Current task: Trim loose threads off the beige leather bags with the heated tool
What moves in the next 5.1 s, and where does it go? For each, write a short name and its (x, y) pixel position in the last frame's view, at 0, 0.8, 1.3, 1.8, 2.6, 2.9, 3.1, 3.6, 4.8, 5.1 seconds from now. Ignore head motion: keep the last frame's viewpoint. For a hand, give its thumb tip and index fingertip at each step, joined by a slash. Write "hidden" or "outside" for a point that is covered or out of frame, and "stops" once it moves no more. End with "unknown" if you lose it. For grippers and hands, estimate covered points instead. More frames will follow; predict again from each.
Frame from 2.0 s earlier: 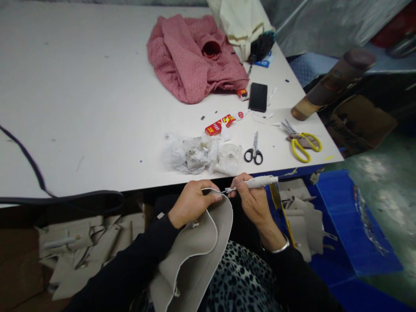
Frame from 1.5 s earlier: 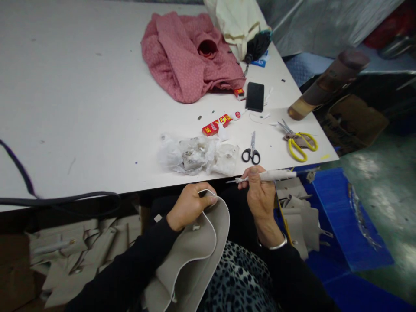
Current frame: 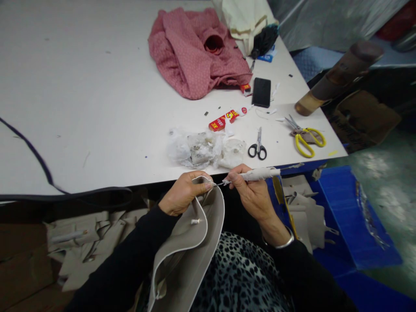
white heated trimming tool: (255, 175) (253, 200) (242, 212) (232, 233) (308, 288) (313, 248) (316, 220) (322, 172) (241, 126) (272, 139)
beige leather bag: (190, 244) (193, 244) (193, 263) (189, 299) (200, 306) (235, 263) (261, 232) (305, 178) stops
small white tissue: (230, 128) (230, 128) (230, 128) (230, 128) (230, 128) (230, 128) (230, 128) (230, 128) (232, 122) (255, 129)
left hand: (217, 186)/(212, 185) (219, 189)/(213, 189) (218, 195)/(215, 197) (215, 212)/(212, 204) (176, 214)/(177, 204) (165, 210)/(165, 202) (149, 204)/(150, 198) (142, 159)/(148, 164) (160, 151)/(160, 154) (161, 152)/(159, 153)
right hand: (230, 172)/(228, 182) (226, 195)/(223, 199) (220, 202)/(219, 193) (206, 227)/(215, 221) (265, 242)/(269, 245) unknown

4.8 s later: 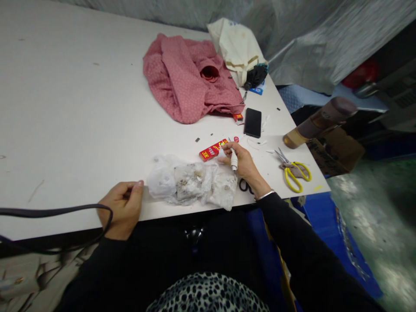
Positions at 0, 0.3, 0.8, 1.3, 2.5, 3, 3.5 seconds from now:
white heated trimming tool: (234, 159) (266, 182) (256, 234) (251, 235) (250, 234) (262, 226) (251, 181)
small white tissue: (224, 153) (249, 169) (246, 206) (244, 210) (243, 209) (248, 198) (243, 168)
right hand: (219, 158)/(223, 150) (244, 175)/(248, 164) (244, 213)/(243, 205) (243, 213)/(240, 207) (244, 211)/(238, 206) (248, 203)/(247, 193) (244, 173)/(245, 166)

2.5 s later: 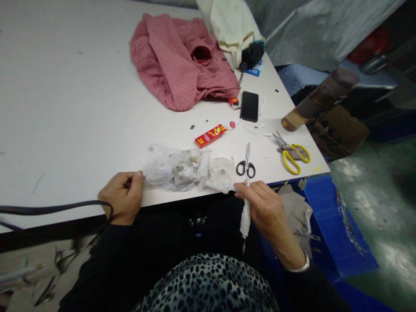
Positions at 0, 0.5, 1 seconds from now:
white heated trimming tool: (246, 213) (257, 205) (247, 164)
small white tissue: (239, 191) (243, 180) (238, 151)
right hand: (239, 193)/(234, 188) (244, 185)/(242, 175) (239, 156)/(240, 149)

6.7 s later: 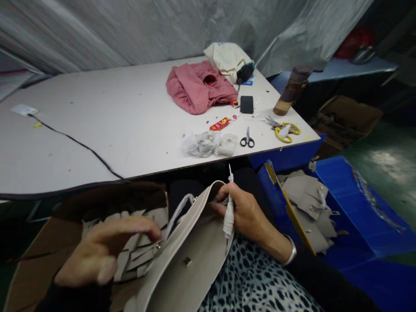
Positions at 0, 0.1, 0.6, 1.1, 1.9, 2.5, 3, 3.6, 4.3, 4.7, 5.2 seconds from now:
white heated trimming tool: (229, 212) (226, 212) (225, 195) (228, 183) (256, 141) (250, 143) (249, 146) (239, 147) (252, 137) (253, 143) (246, 142)
beige leather bag: (185, 258) (178, 257) (164, 238) (182, 227) (203, 194) (206, 191) (206, 193) (207, 195) (203, 192) (203, 189) (205, 189)
right hand: (215, 207)/(221, 202) (212, 207)/(217, 201) (209, 191)/(217, 183) (212, 175)/(219, 172) (243, 136)/(242, 143) (237, 140)/(236, 145) (235, 144)/(232, 154) (228, 147)/(230, 160) (240, 136)/(238, 143) (237, 138)/(236, 144) (231, 141)/(229, 151)

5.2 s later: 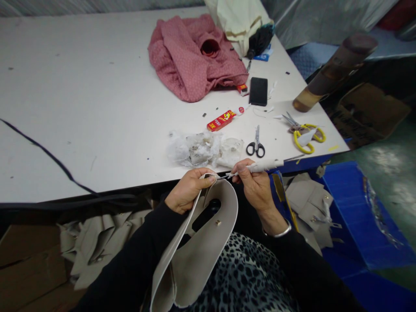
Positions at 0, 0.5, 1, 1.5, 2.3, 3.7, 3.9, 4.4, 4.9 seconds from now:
white heated trimming tool: (261, 166) (254, 173) (273, 211) (289, 260) (211, 256) (231, 241) (235, 239) (234, 236) (232, 237)
beige leather bag: (196, 240) (198, 240) (195, 255) (153, 261) (156, 251) (159, 248) (169, 244) (170, 247) (169, 250)
left hand: (222, 178)/(216, 180) (222, 181)/(215, 181) (218, 186)/(210, 185) (73, 205)/(67, 209) (102, 238)/(95, 239) (117, 263)/(107, 272) (125, 260)/(117, 266) (133, 273)/(129, 275) (130, 275)/(127, 276)
right hand: (238, 164)/(233, 174) (231, 171)/(227, 179) (248, 197)/(238, 183) (251, 233)/(255, 225) (196, 255)/(200, 248) (204, 245)/(222, 231) (207, 241)/(226, 229) stops

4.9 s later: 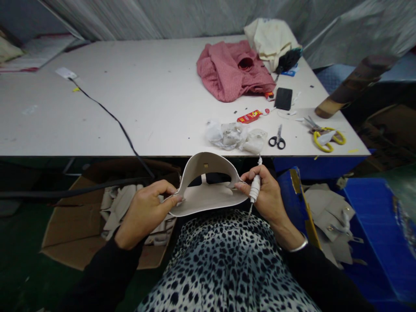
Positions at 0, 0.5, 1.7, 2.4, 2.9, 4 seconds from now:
white heated trimming tool: (255, 185) (254, 186) (246, 178) (294, 149) (288, 142) (282, 143)
beige leather bag: (208, 186) (206, 191) (190, 208) (204, 190) (217, 187) (222, 189)
left hand: (181, 195)/(177, 198) (179, 201)/(172, 208) (228, 181)/(242, 166) (236, 151)/(231, 153) (247, 153)/(244, 155) (252, 158)/(249, 160)
right hand: (236, 184)/(249, 179) (236, 185)/(248, 181) (227, 172)/(239, 173) (277, 137)/(271, 139) (272, 136)/(269, 141) (265, 140)/(260, 152)

